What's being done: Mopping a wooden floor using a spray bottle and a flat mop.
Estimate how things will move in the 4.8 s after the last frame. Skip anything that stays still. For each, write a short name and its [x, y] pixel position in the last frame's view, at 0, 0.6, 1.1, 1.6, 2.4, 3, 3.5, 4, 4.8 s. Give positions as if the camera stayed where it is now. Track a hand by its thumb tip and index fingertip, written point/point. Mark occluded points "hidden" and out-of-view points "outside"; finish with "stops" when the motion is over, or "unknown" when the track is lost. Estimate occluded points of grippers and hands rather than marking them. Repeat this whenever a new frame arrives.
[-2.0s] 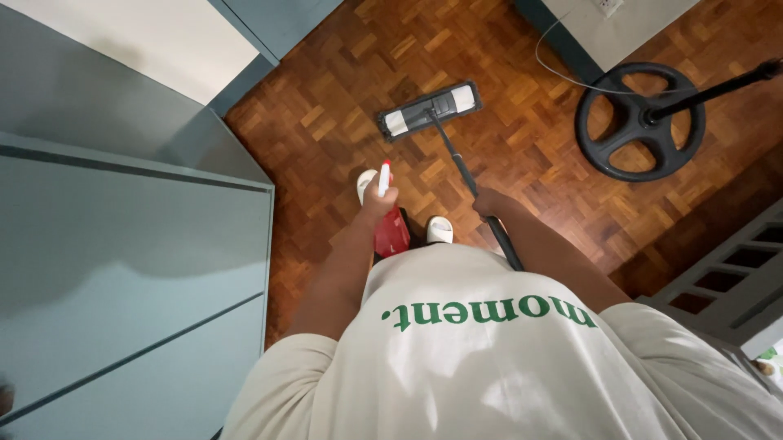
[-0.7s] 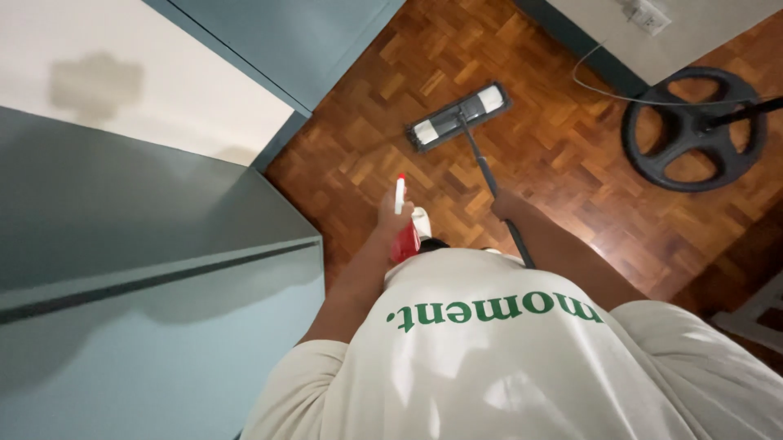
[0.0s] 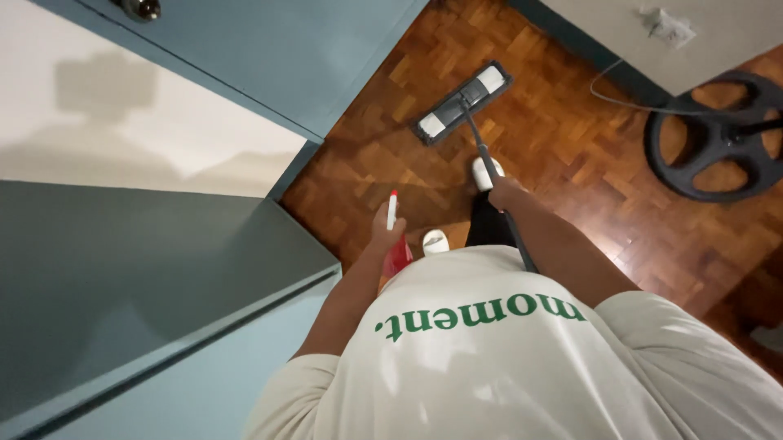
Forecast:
gray flat mop: [462, 101] [446, 46] outside outside [430, 13] [369, 98] [339, 151] [348, 128] [381, 61]
red spray bottle with white nozzle: [395, 238] [410, 175] [419, 160] [420, 162] [419, 184] [406, 246] [398, 279] [411, 240] [433, 195]
left hand: [403, 221]/[398, 206] [416, 157]/[407, 141] [421, 141]/[409, 128] [424, 146]/[408, 133] [424, 166]/[402, 156] [406, 229]/[387, 217] [398, 259]/[378, 252] [408, 223]/[390, 214] [434, 180]/[415, 169]
right hand: [493, 194]/[494, 185] [493, 123]/[495, 115] [491, 72]/[492, 68] [490, 54]/[487, 50] [476, 91]/[472, 86] [432, 162]/[444, 165] [418, 199]/[416, 192] [418, 163]/[416, 150] [461, 99]/[457, 92]

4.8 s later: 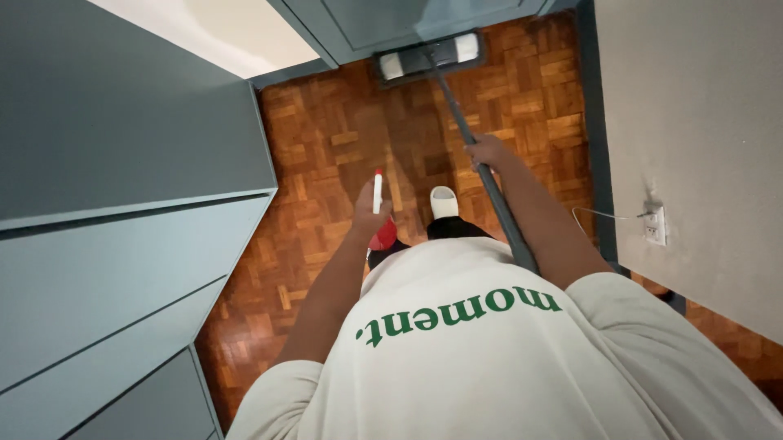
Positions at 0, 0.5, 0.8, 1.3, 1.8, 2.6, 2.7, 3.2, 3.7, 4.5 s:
gray flat mop: [429, 57] [458, 80] [452, 111] [443, 149] [457, 206] [464, 238] [465, 235] [465, 225] [466, 198] [489, 128]
red spray bottle with white nozzle: [380, 218] [361, 223] [329, 226] [334, 248] [370, 297] [383, 314] [383, 312] [381, 303] [368, 275] [340, 213]
left hand: [390, 205]/[383, 184] [370, 214]/[366, 193] [346, 217]/[345, 193] [348, 237]/[346, 213] [390, 288]/[388, 272] [403, 297]/[405, 283] [403, 290]/[404, 272] [400, 276]/[396, 271] [388, 254]/[386, 244] [357, 203]/[359, 184]
right hand: [468, 151]/[472, 139] [459, 188]/[468, 178] [442, 210]/[449, 202] [437, 240]/[446, 235] [452, 301]/[455, 302] [460, 334]/[465, 325] [458, 332]/[463, 323] [457, 327]/[465, 316] [451, 291]/[460, 285] [457, 217]/[461, 218]

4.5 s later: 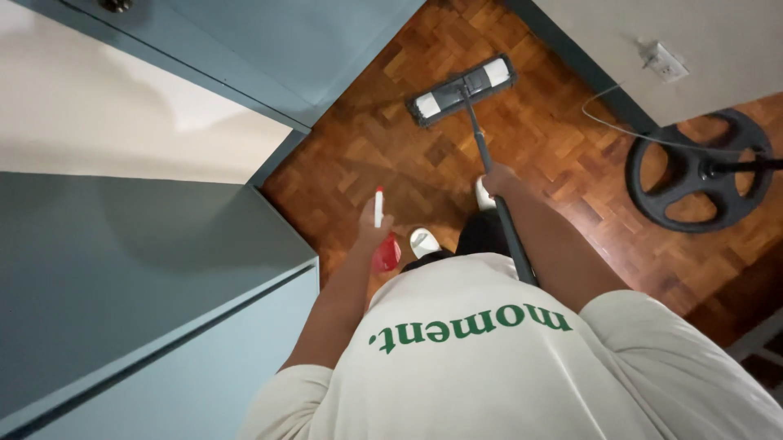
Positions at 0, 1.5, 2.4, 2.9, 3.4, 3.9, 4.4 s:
gray flat mop: [462, 89] [450, 0] [451, 149] [481, 203] [494, 237] [502, 240] [511, 242]
red spray bottle with white nozzle: [383, 236] [442, 205] [449, 298] [496, 330] [515, 353] [525, 355] [539, 351]
left hand: [391, 218]/[383, 201] [445, 185]/[426, 171] [447, 275]/[432, 263] [491, 306]/[474, 294] [496, 327]/[488, 327] [502, 331]/[493, 332] [521, 319]/[513, 320]
right hand: [485, 181]/[489, 180] [501, 88]/[497, 73] [531, 222]/[526, 208] [586, 275]/[575, 256] [598, 294]/[594, 279] [609, 290]/[604, 275] [621, 294]/[610, 277]

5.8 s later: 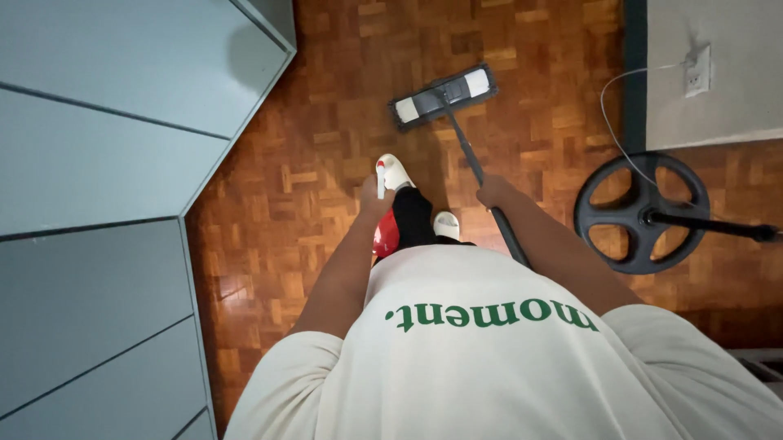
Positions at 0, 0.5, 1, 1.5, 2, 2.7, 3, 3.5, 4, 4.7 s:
gray flat mop: [443, 97] [426, 53] [405, 8] outside outside outside outside outside outside outside
red spray bottle with white nozzle: [384, 218] [365, 183] [334, 157] [340, 155] [355, 108] [355, 116] [353, 125] [346, 140] [346, 127] [348, 115]
left hand: [393, 188]/[383, 181] [377, 158]/[366, 151] [344, 135]/[336, 128] [349, 132]/[340, 126] [364, 90]/[356, 75] [363, 95]/[349, 83] [362, 105]/[351, 93] [351, 117]/[338, 110] [349, 106]/[336, 101] [347, 98]/[328, 85]
right hand: [479, 195]/[482, 184] [456, 154]/[467, 145] [435, 103]/[443, 104] [437, 66]/[444, 69] [434, 7]/[439, 14] [437, 22]/[437, 16] [426, 55]/[426, 56] [408, 68]/[414, 71] [396, 26]/[397, 31] outside

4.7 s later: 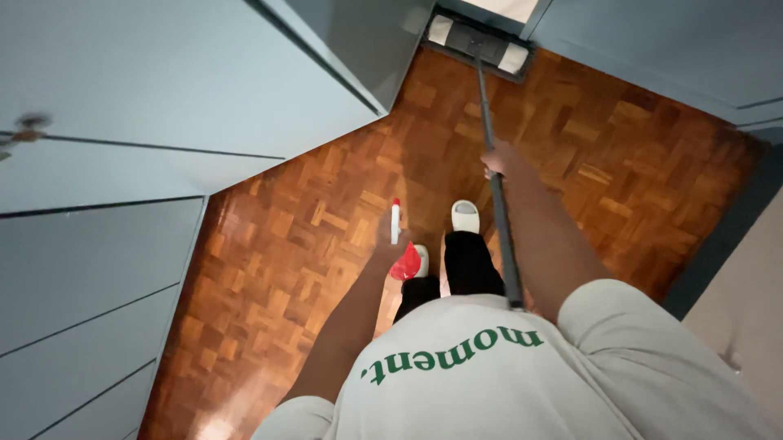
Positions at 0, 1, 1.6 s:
gray flat mop: [477, 45] [442, 138] [462, 79]
red spray bottle with white nozzle: [403, 248] [380, 280] [388, 253]
left hand: [410, 230]/[399, 209] [394, 265]/[387, 245] [399, 236]/[388, 217]
right hand: [481, 151]/[490, 149] [463, 245]/[468, 235] [472, 182]/[472, 182]

